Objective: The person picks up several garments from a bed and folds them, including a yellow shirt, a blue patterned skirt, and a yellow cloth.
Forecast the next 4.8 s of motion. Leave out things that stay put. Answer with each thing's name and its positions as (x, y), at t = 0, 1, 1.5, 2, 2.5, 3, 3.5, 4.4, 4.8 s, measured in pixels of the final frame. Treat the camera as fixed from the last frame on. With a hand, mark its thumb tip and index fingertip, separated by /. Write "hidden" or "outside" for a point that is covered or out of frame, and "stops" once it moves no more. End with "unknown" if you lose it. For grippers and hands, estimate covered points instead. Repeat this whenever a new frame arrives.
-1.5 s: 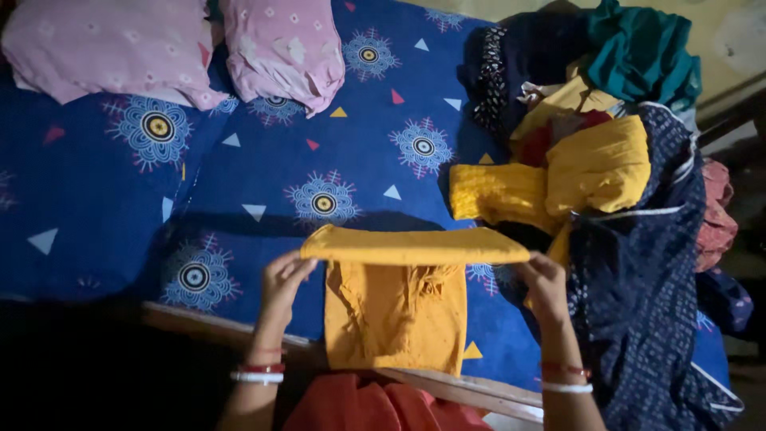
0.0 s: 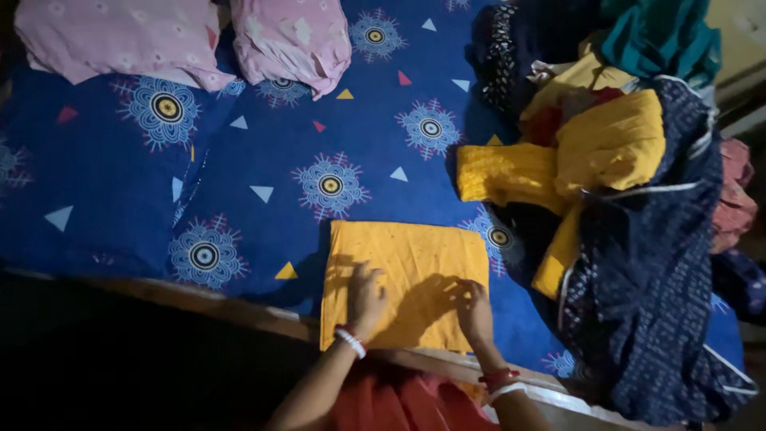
yellow speckled shirt: (405, 285) (402, 284) (399, 280) (396, 273) (397, 269) (397, 269) (397, 269) (411, 276) (418, 269)
left hand: (382, 288)/(380, 271) (345, 234)/(345, 229) (344, 235)/(330, 224) (330, 228)/(314, 218) (383, 261)/(377, 231) (354, 249)/(331, 223) (356, 286)/(332, 259) (411, 274)/(409, 258) (435, 234)/(433, 214)
right hand: (461, 297)/(459, 281) (442, 244)/(449, 237) (446, 239)/(451, 234) (453, 237)/(457, 230) (400, 255)/(423, 231) (441, 261)/(476, 252) (452, 311)/(485, 300) (457, 309)/(452, 317) (460, 312)/(462, 321)

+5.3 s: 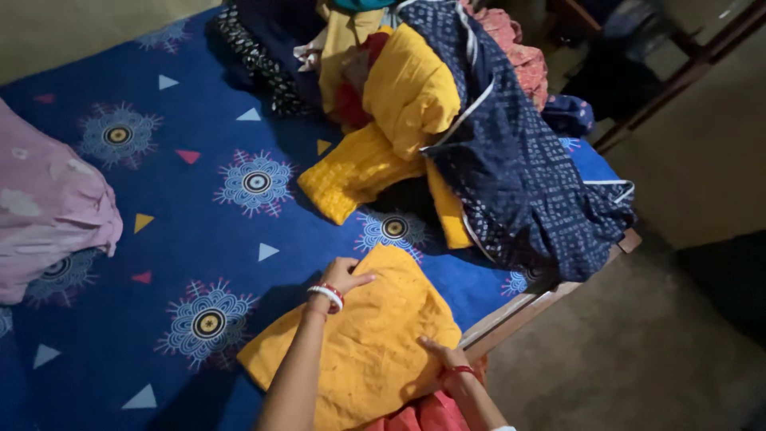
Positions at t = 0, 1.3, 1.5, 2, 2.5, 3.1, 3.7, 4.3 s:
yellow speckled shirt: (359, 341) outside outside outside outside outside outside outside
left hand: (374, 278)/(362, 275) outside outside outside (763, 156)/outside (703, 116)/(716, 94) (695, 54)/(701, 35) outside
right hand: (424, 337)/(427, 341) outside outside outside outside outside outside (707, 22)/(702, 14)

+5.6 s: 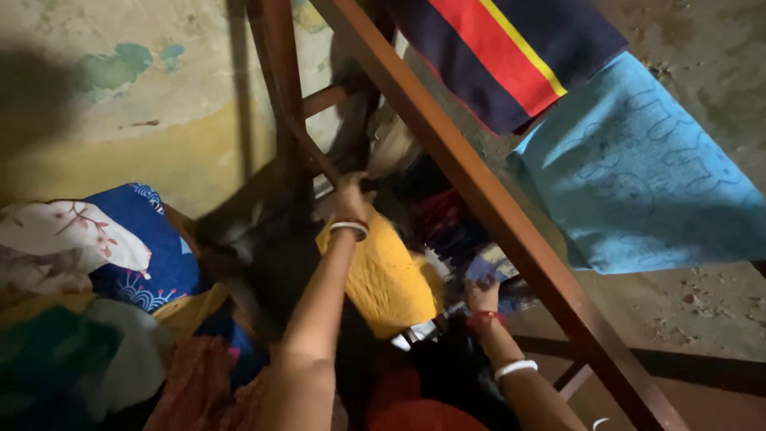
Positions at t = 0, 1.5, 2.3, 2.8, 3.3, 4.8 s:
yellow speckled shirt: (383, 273) (393, 239) (355, 186) (353, 178) (341, 169) (317, 236)
left hand: (368, 197)/(359, 180) (361, 186)/(351, 183) (316, 134)/(299, 128) (321, 120)/(309, 122) (369, 158)/(328, 144) outside
right hand: (466, 275)/(478, 269) (443, 273)/(448, 265) (400, 210)/(399, 207) (398, 210)/(400, 200) (388, 222)/(390, 210) outside

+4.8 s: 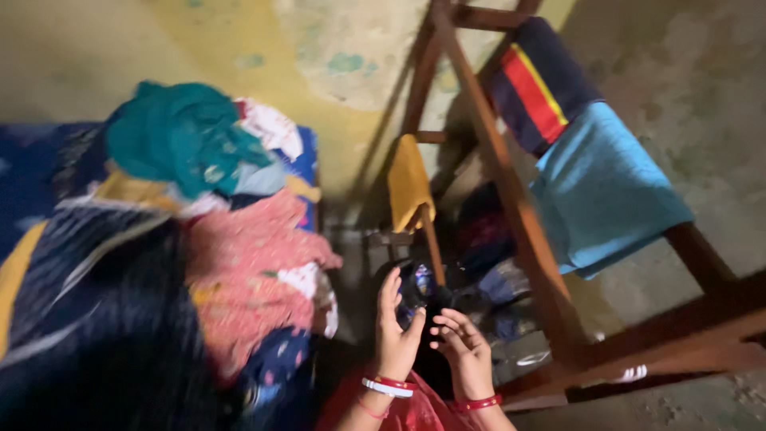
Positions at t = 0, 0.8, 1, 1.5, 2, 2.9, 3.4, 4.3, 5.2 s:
navy patterned skirt with white trim: (102, 323) (102, 323) (102, 323) (102, 323) (102, 323) (102, 323) (102, 323) outside outside
left hand: (420, 309)/(396, 271) outside outside outside outside outside outside outside/(40, 430) outside
right hand: (447, 329)/(445, 312) (434, 426)/(430, 403) outside/(434, 429) outside outside outside outside outside unknown

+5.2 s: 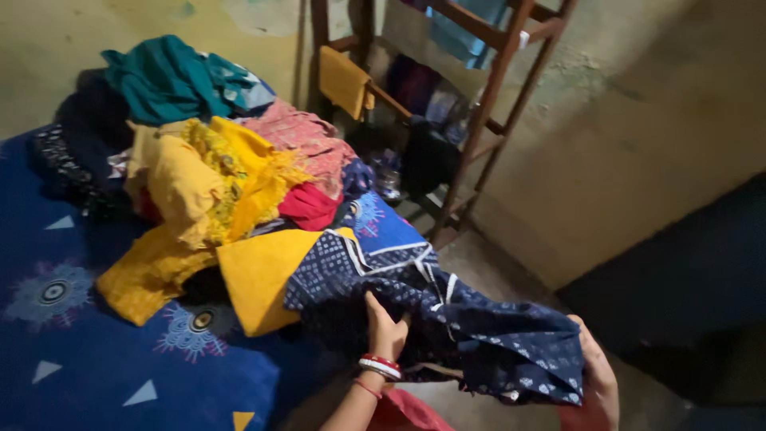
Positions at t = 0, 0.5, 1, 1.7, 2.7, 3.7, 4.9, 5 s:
navy patterned skirt with white trim: (443, 323) outside outside (607, 392) (566, 411) (626, 426) (605, 426) (613, 417)
left hand: (410, 312)/(368, 293) outside/(516, 367) outside (660, 343)/(677, 351) (555, 343)/(563, 344) (596, 299)/(629, 262) (697, 378)/(695, 397) (709, 364)/(701, 373)
right hand: (582, 332)/(561, 331) outside/(725, 422) outside outside outside outside (691, 427)/(713, 418) outside

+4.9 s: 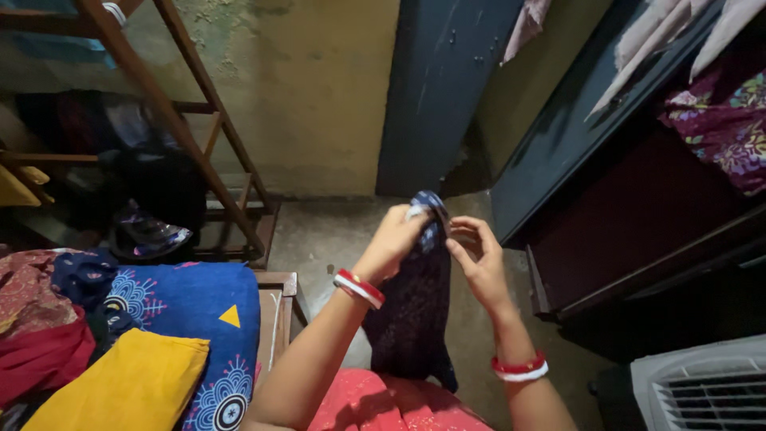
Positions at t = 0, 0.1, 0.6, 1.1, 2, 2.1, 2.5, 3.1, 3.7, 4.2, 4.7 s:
navy patterned skirt with white trim: (413, 293) (411, 284) (452, 213) (435, 219) (385, 248) (383, 250) (363, 235) (402, 233) (435, 247) (460, 261) (425, 254)
left hand: (430, 212)/(438, 224) (428, 197)/(429, 207) (461, 139)/(464, 146) (412, 116)/(416, 92) (332, 132)/(342, 113) (298, 112)/(316, 113) (250, 94)/(264, 94) (191, 112)/(218, 115) (208, 151)/(219, 146) (243, 149)/(249, 166) (216, 113)/(216, 129)
right hand: (450, 243)/(455, 226) (460, 267)/(461, 255) (462, 313)/(454, 302) (485, 292)/(490, 283) (468, 305)/(460, 295) (492, 301)/(485, 296) (518, 318)/(519, 305) (622, 273)/(625, 263) (691, 270)/(688, 259) (716, 279)/(713, 269) (680, 283)/(677, 274)

